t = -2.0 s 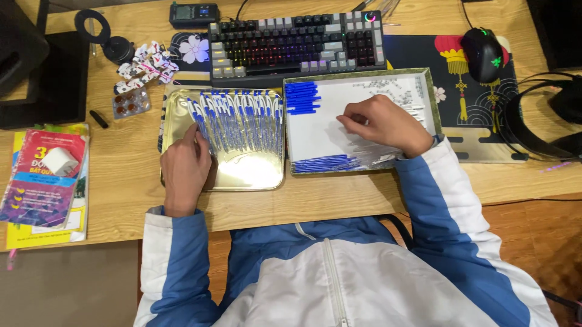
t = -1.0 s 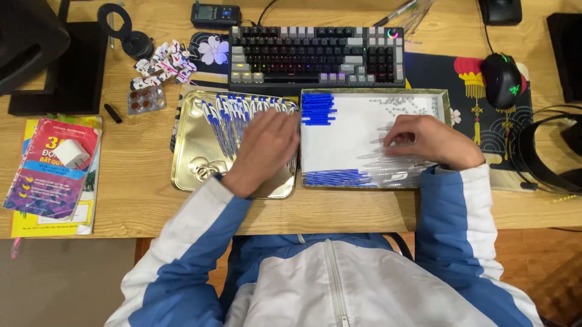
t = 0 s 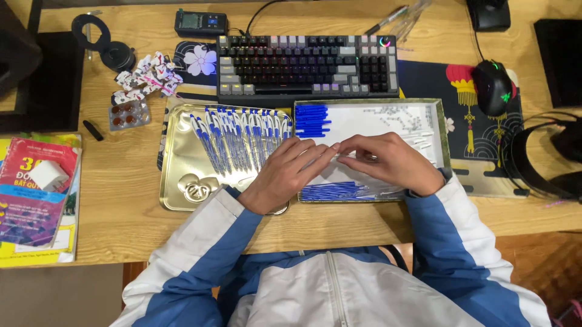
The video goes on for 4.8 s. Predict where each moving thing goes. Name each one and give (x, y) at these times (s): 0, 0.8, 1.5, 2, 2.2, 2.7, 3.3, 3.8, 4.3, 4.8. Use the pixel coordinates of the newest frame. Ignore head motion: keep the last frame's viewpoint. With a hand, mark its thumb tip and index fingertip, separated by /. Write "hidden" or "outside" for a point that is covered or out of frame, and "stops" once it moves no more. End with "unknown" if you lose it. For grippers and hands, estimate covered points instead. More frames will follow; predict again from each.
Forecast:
clear pen barrel with white clip: (346, 154) (349, 149) (342, 150) (340, 150) (339, 150) (340, 144) (337, 141) (338, 142) (337, 142) (337, 147)
left hand: (327, 160)/(338, 147) (322, 153)/(324, 145) (317, 154)/(319, 148) (313, 152)/(318, 148) (315, 153)/(318, 149) (316, 150)/(321, 146) (312, 146)/(318, 141) stops
right hand: (346, 161)/(337, 152) (406, 108)/(404, 107) (408, 121)/(407, 121) (412, 125)/(414, 125) (413, 125)/(414, 124) (380, 141)/(372, 133) (381, 139)/(373, 134) (377, 144)/(367, 137) (377, 145)/(366, 136) (371, 153)/(364, 141)

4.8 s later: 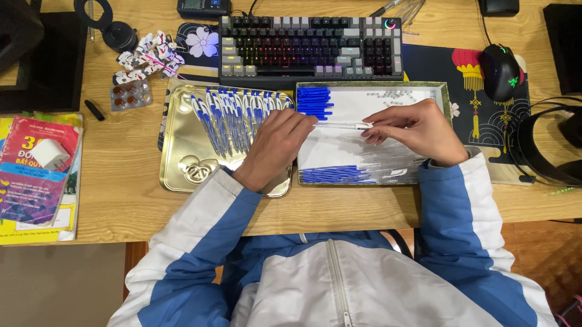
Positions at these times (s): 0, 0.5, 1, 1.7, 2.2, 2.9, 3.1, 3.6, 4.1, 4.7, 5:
clear pen barrel with white clip: (337, 126) (337, 130) (338, 128) (337, 128) (337, 127) (337, 126) (338, 125) (338, 124) (338, 124) (337, 122) (332, 114)
thin blue ink refill: hidden hidden hidden hidden hidden (330, 167) (331, 167) (333, 165) (343, 166) (388, 113) (403, 102)
right hand: (372, 132)/(365, 121) (362, 141)/(356, 125) (333, 182)/(332, 172) (336, 179)/(336, 176) (337, 178)/(337, 173) (336, 170)/(335, 166) (336, 170)/(338, 165) (337, 168)/(341, 163) (337, 168)/(341, 164) (390, 119)/(385, 117) (423, 102)/(406, 104)

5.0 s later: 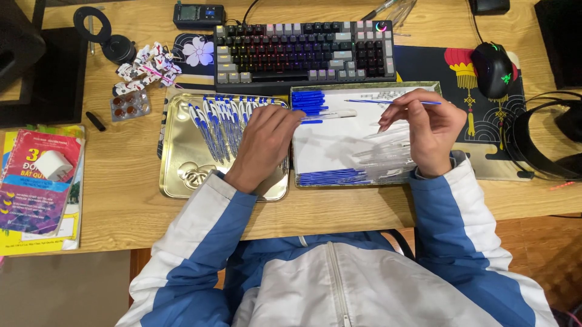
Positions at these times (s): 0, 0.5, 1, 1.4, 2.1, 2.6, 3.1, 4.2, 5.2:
right hand: (412, 101)/(396, 103) (415, 99)/(396, 105) (416, 101)/(398, 106) (417, 103)/(397, 108) (424, 97)/(405, 107) (326, 152)/(314, 135) (316, 173)/(304, 144) (328, 148)/(327, 144) (364, 112)/(364, 107)

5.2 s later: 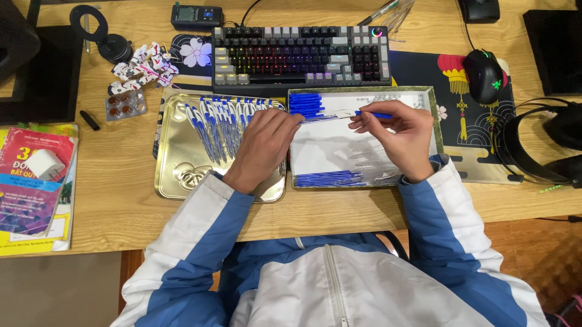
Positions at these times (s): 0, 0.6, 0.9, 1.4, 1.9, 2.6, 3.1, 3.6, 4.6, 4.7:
clear pen barrel with white clip: (322, 117) (325, 129) (330, 137) (334, 152) (341, 152) (336, 144) (186, 133) (181, 136) hidden hidden
blue pen plunger: (374, 114) (363, 133) (357, 138) (352, 159) (362, 157) (365, 142) (186, 108) (177, 116) hidden hidden
left hand: (298, 126)/(305, 119) (295, 129)/(304, 124) (303, 139)/(312, 134) (318, 149)/(324, 147) (320, 148)/(322, 145) (315, 147)/(321, 137) (197, 147)/(192, 127) (192, 152)/(175, 138) (200, 124)/(189, 107) (198, 123)/(187, 107)
right hand: (363, 115)/(362, 110) (351, 135)/(342, 132) (344, 136)/(325, 125) (359, 149)/(323, 142) (370, 138)/(354, 173) (341, 146)/(329, 142) (340, 137)/(332, 117) (344, 130)/(333, 122) (354, 124)/(347, 121) (367, 122)/(363, 116)

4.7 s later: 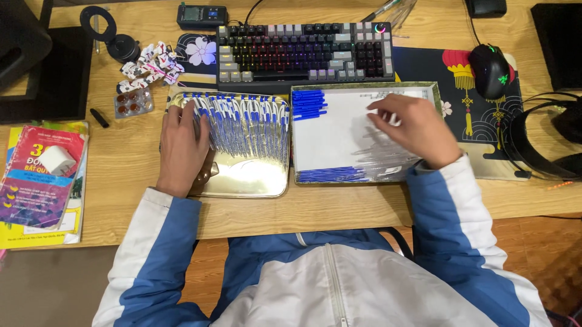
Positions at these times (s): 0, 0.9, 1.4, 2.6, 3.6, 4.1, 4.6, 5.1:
clear pen barrel with white clip: hidden (401, 134) (400, 134) (348, 134) (334, 118) stops
left hand: (204, 119)/(194, 104) (278, 124)/(283, 119) (317, 142)/(313, 143) (316, 139)/(322, 134) (301, 130)/(306, 122) stops
right hand: (372, 117)/(367, 111) (390, 131)/(391, 126) (388, 130)/(391, 122) (390, 93)/(387, 97) (402, 108)/(399, 98) (405, 109)/(400, 96) (407, 105)/(403, 95) (398, 100)/(392, 94)

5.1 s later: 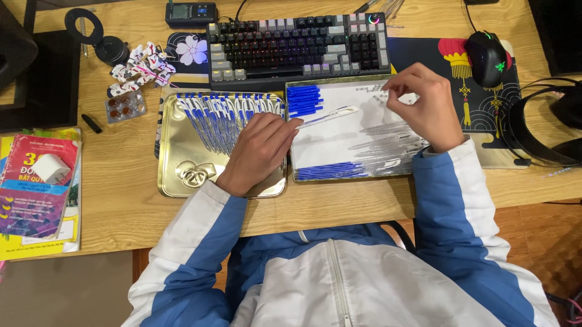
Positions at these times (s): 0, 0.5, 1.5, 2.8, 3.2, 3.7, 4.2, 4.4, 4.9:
small metal spring: (384, 90) (357, 111) (362, 112) hidden hidden hidden hidden hidden hidden
thin blue ink refill: hidden hidden hidden hidden (329, 170) (339, 159) (406, 97) stops
right hand: (392, 93)/(386, 87) (363, 108)/(363, 106) (367, 109)/(367, 107) (325, 174)/(319, 167) (325, 174)/(322, 173) (338, 161)/(333, 160) (413, 95)/(399, 100) (425, 88)/(405, 92) (422, 90)/(402, 94)

